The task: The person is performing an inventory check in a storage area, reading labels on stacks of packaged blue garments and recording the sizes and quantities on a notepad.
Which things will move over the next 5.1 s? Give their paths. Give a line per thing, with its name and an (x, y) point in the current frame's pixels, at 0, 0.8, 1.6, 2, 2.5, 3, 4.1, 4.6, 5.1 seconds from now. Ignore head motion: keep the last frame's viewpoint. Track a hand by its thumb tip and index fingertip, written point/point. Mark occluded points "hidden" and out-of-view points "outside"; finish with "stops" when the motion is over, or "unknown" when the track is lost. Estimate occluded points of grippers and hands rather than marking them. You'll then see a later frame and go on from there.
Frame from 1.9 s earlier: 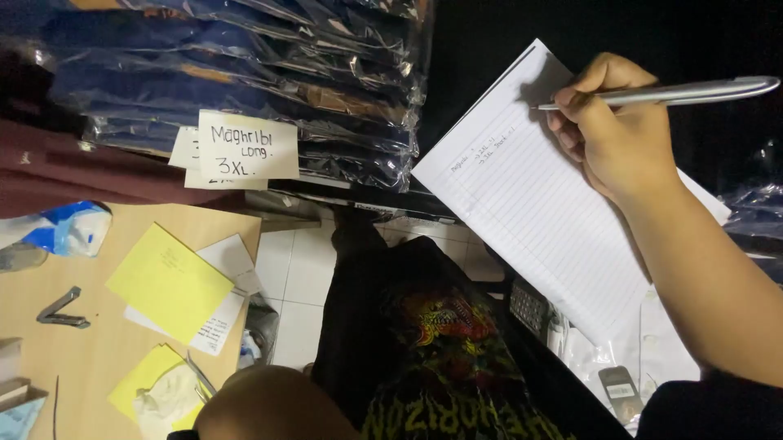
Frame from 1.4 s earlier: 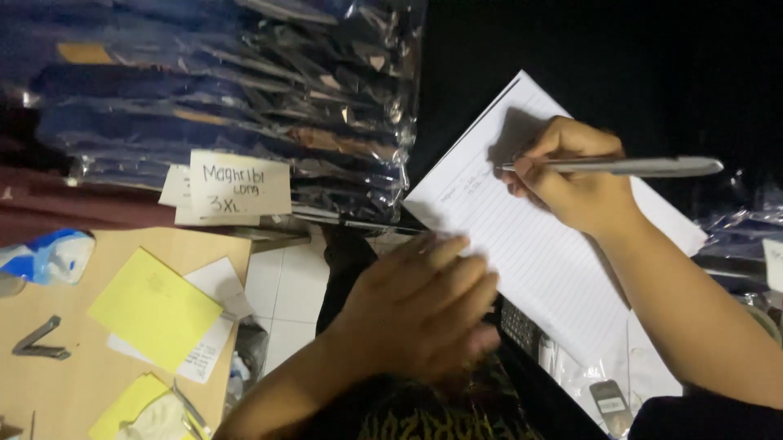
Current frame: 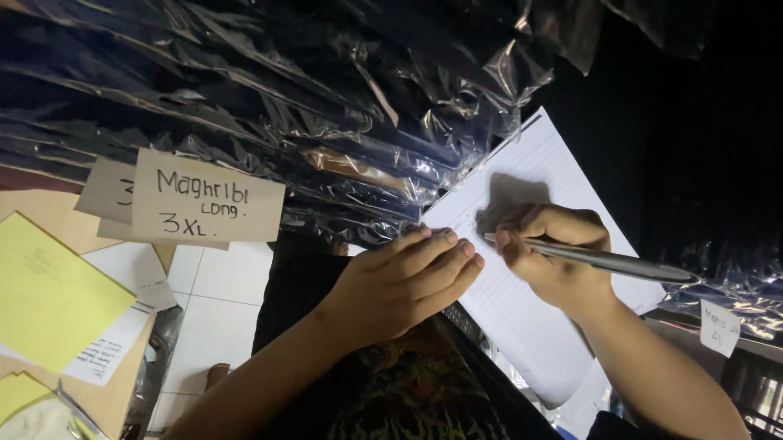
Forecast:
silver pen: (590, 257) (589, 258) (592, 259) (612, 239) (599, 251) (598, 254) (602, 251) (603, 248) (602, 254)
right hand: (488, 220)/(506, 252) (485, 222)/(513, 255) (499, 218)/(522, 250) (509, 217)/(527, 243) (498, 217)/(525, 252) (492, 216)/(528, 256) (502, 215)/(534, 255) (510, 217)/(526, 249) (529, 203)/(547, 240)

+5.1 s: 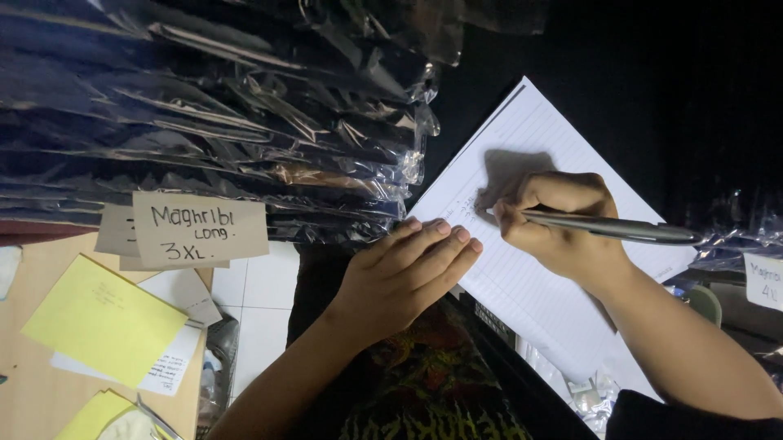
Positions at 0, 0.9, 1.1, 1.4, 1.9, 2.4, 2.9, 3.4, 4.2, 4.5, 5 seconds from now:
silver pen: (593, 225) (650, 148) (660, 158) (651, 174) (667, 157) (666, 159) (657, 184) (640, 191) (627, 221) (602, 213) (594, 227)
left hand: (455, 263)/(479, 243) (461, 260)/(492, 247) (474, 258)/(489, 249) (472, 257)/(490, 246) (474, 260)/(500, 252) (482, 266)/(497, 262) (476, 272)/(499, 268) (464, 280)/(484, 271) (471, 267)/(498, 260) (470, 262)/(498, 258) (468, 260)/(496, 258)
right hand: (512, 183)/(535, 217) (555, 159)/(565, 173) (570, 158)/(574, 164) (553, 176)/(559, 177) (579, 156)/(583, 163) (577, 152)/(580, 154) (551, 186)/(554, 187) (536, 191)/(545, 183) (512, 220)/(526, 233) (508, 205)/(531, 225) (495, 212)/(528, 237)

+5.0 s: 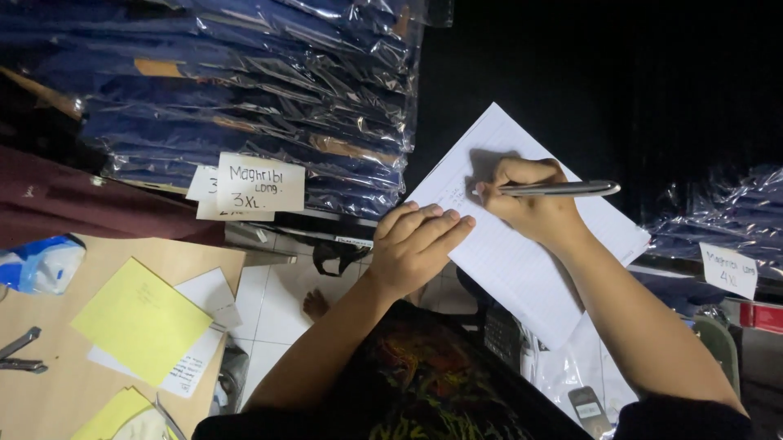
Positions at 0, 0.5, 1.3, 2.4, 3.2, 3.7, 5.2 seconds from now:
silver pen: (546, 189) (570, 171) (592, 162) (592, 159) (594, 155) (597, 158) (755, 271)
white lined notepad: (524, 222) (524, 222) (524, 222) (524, 222) (524, 222) (524, 222) (614, 190)
left hand: (455, 222)/(476, 219) (455, 224)/(474, 220) (457, 232)/(477, 223) (458, 233)/(476, 223) (449, 253)/(465, 231) (445, 260)/(462, 235) (488, 267)/(486, 216)
right hand: (473, 183)/(499, 201) (496, 166)/(512, 183) (528, 145)/(531, 158) (530, 141)/(531, 148) (533, 139)/(543, 150) (533, 138)/(539, 152) (669, 261)/(702, 254)

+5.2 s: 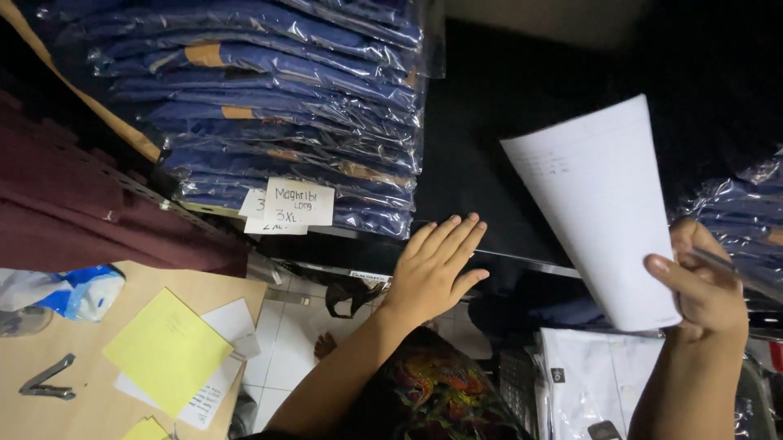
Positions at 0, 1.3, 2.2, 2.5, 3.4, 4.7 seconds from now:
silver pen: (722, 266) (714, 281) (711, 284) (711, 284) (534, 350) (553, 183)
white lined notepad: (599, 210) (592, 220) (590, 222) (592, 223) (524, 240) (520, 242)
left hand: (490, 269)/(485, 225) (533, 259)/(524, 190) (529, 253)/(523, 189) (528, 254)/(523, 190) (472, 286)/(463, 245) (455, 237)/(472, 219)
right hand: (650, 264)/(677, 256) (641, 272)/(667, 266) (638, 272)/(663, 265) (639, 272)/(664, 267) (519, 335)/(525, 305) (495, 189)/(495, 184)

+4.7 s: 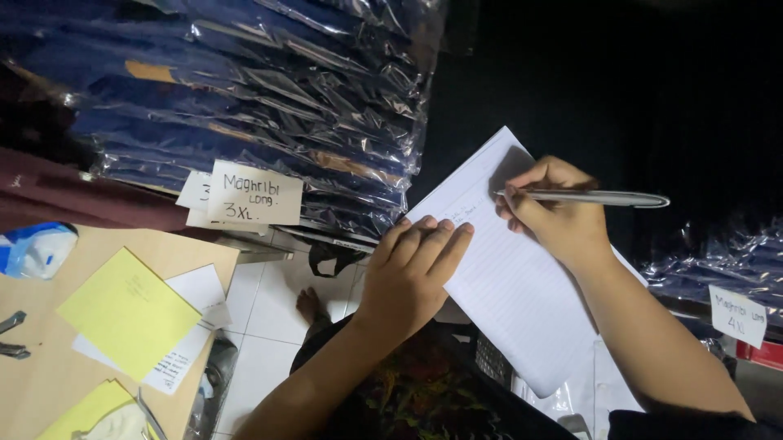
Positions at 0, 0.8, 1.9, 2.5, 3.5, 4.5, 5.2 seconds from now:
silver pen: (581, 197) (570, 219) (560, 214) (556, 214) (559, 213) (560, 213) (590, 188)
left hand: (448, 249)/(472, 231) (452, 246)/(475, 231) (451, 246)/(471, 231) (453, 249)/(472, 231) (452, 249)/(474, 232) (453, 246)/(474, 232) (448, 255)/(463, 251)
right hand: (506, 193)/(507, 186) (488, 214)/(498, 223) (479, 206)/(504, 227) (476, 204)/(501, 226) (485, 207)/(505, 227) (485, 208)/(504, 226) (514, 180)/(526, 197)

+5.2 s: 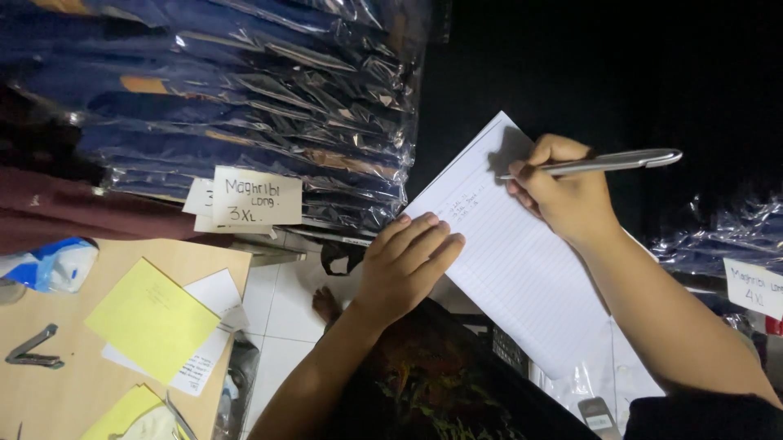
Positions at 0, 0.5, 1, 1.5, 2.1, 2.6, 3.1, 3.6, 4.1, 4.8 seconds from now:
silver pen: (590, 165) (587, 192) (580, 199) (578, 204) (549, 212) (542, 219) (544, 217) (564, 206) (554, 213) (551, 213)
right hand: (512, 163)/(526, 179) (508, 193)/(516, 207) (504, 198)/(511, 206) (497, 203)/(507, 213) (470, 214)/(497, 230) (457, 213)/(491, 236) (465, 212)/(498, 233) (478, 203)/(503, 222) stops

